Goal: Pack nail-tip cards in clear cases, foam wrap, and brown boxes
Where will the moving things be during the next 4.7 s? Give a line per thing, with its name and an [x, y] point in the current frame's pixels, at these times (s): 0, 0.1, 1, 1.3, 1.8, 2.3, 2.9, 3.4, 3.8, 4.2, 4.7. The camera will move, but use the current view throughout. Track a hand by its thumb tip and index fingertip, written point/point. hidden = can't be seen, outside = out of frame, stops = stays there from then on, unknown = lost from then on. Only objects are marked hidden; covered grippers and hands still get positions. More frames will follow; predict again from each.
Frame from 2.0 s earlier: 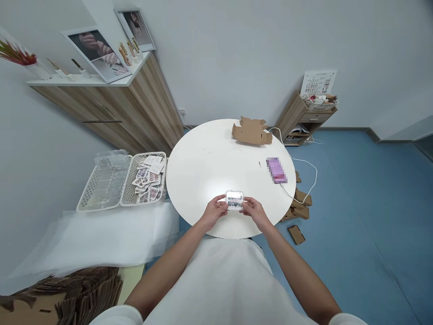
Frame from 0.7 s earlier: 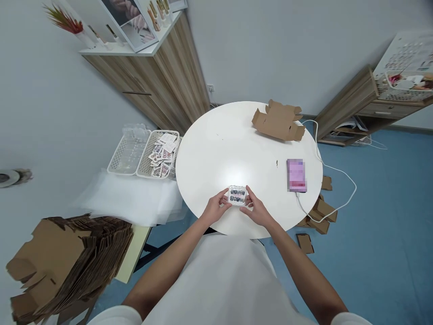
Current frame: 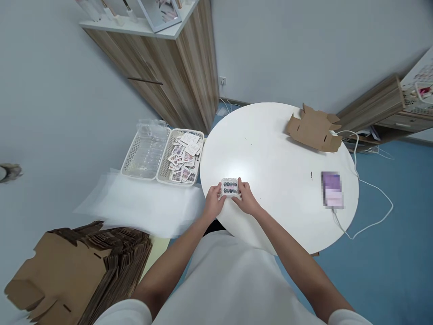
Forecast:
small clear case with nail-tip card: [230, 187] [223, 183] [214, 173] stops
white foam wrap sheet: hidden hidden hidden hidden hidden hidden [146, 198] [139, 202] [139, 202] stops
left hand: [225, 196]/[222, 182] [217, 191]/[216, 179] [211, 187]/[207, 175] [211, 187]/[206, 173] [210, 198]/[203, 184] [185, 230]/[179, 221] [172, 225]/[167, 213] [166, 222]/[162, 209] [163, 224]/[157, 213] [149, 229]/[148, 218] [160, 226]/[158, 217]
right hand: [233, 199]/[239, 177] [226, 193]/[232, 174] [216, 183]/[219, 173] [214, 183]/[218, 173] [219, 197]/[226, 184] [199, 221]/[197, 215] [175, 209]/[171, 197] [166, 221]/[161, 214] [156, 203]/[163, 190] [162, 205]/[172, 196] [155, 202]/[158, 201]

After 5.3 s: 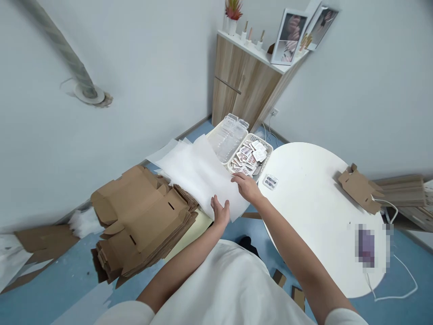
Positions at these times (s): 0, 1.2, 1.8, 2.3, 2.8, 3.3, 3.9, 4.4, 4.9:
small clear case with nail-tip card: [271, 181] [271, 181] [271, 181] [271, 181] [271, 181] [271, 182] [283, 190] [319, 232] [315, 241]
white foam wrap sheet: [210, 176] [310, 232] [303, 223] [306, 224] stops
left hand: [226, 201]/[215, 195] [308, 229]/[300, 211] [290, 228]/[292, 214] [292, 228]/[293, 215] [270, 193]/[266, 182] [267, 191]/[265, 179] [274, 194]/[274, 186] [304, 236]/[308, 227] [300, 243]/[304, 236]
right hand: [241, 183]/[230, 181] [341, 265]/[336, 254] [324, 257]/[321, 247] [329, 257]/[327, 248] [297, 218]/[294, 210] [273, 196]/[275, 186] [285, 205]/[286, 195] [322, 249]/[319, 238] [316, 256]/[311, 243]

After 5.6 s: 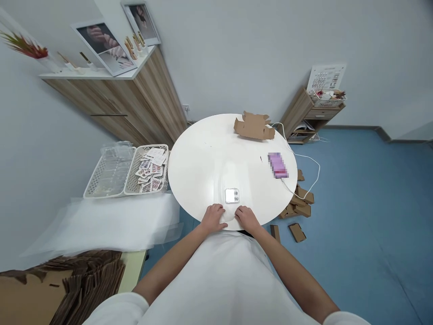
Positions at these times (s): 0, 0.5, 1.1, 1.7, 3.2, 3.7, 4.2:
white foam wrap sheet: [233, 190] [232, 188] [232, 187] [231, 188] [230, 192] [227, 202] [226, 199]
left hand: [225, 224]/[226, 214] [216, 210]/[219, 210] [214, 201]/[217, 192] [225, 211]/[228, 202] [223, 212]/[228, 197] [222, 226]/[226, 216] [213, 204]/[211, 205]
right hand: [237, 215]/[236, 217] [248, 216]/[245, 216] [246, 201]/[243, 194] [234, 212]/[234, 203] [235, 214]/[236, 202] [232, 228]/[231, 219] [236, 204]/[237, 205]

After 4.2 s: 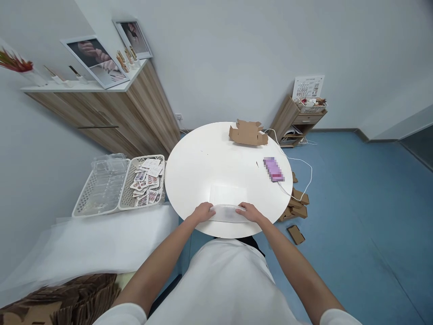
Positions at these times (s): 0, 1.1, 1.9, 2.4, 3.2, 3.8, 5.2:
left hand: [214, 212]/[212, 214] [227, 226]/[233, 212] [230, 223]/[234, 206] [218, 215]/[207, 208] [222, 214]/[223, 214] [226, 216]/[229, 205] [223, 207]/[221, 200]
right hand: [238, 211]/[238, 211] [242, 211]/[242, 209] [236, 206]/[232, 202] [234, 215]/[232, 202] [230, 216]/[229, 204] [232, 209]/[230, 203] [234, 205]/[237, 196]

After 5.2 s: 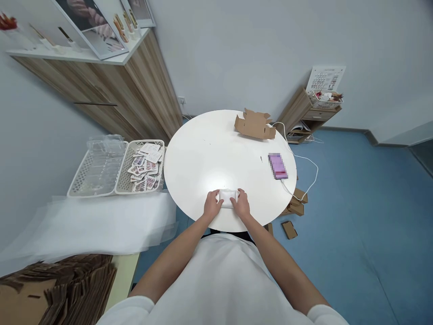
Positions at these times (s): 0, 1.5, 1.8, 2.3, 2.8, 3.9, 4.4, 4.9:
white foam wrap sheet: [229, 198] [218, 194] [196, 183] [180, 168] stops
left hand: [222, 201]/[220, 193] [212, 208]/[210, 196] [192, 196]/[188, 185] [178, 184]/[174, 172] [178, 188]/[174, 175] [161, 235]/[160, 227] outside outside
right hand: [233, 199]/[237, 191] [225, 204]/[224, 196] [198, 192]/[200, 184] [180, 174]/[183, 168] [180, 177]/[184, 168] [182, 207]/[183, 207] [78, 275]/[82, 262] [32, 288]/[40, 283]

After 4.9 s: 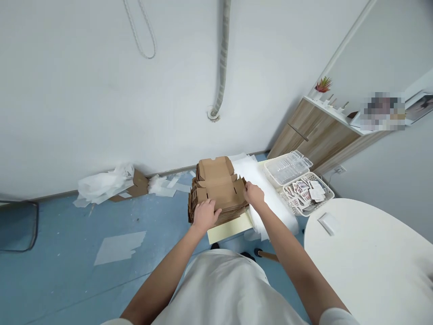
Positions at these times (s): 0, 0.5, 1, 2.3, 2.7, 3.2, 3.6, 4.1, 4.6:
flat brown cardboard box blank: [219, 183] [219, 180] [219, 179] [221, 180] [222, 179] [227, 182] [239, 183] [308, 210] [385, 297]
left hand: [220, 209]/[217, 202] [218, 203]/[218, 207] [213, 203]/[218, 204] [215, 210]/[220, 209] [217, 211]/[222, 209] [220, 211]/[224, 201] [223, 208]/[216, 191] [271, 214]/[268, 205] [336, 268]/[332, 264]
right hand: [247, 190]/[246, 190] [249, 186]/[248, 185] [239, 207]/[238, 206] [252, 190]/[247, 193] [251, 189]/[247, 188] [256, 186]/[253, 184] [272, 189]/[268, 187] [371, 249]/[359, 249] outside

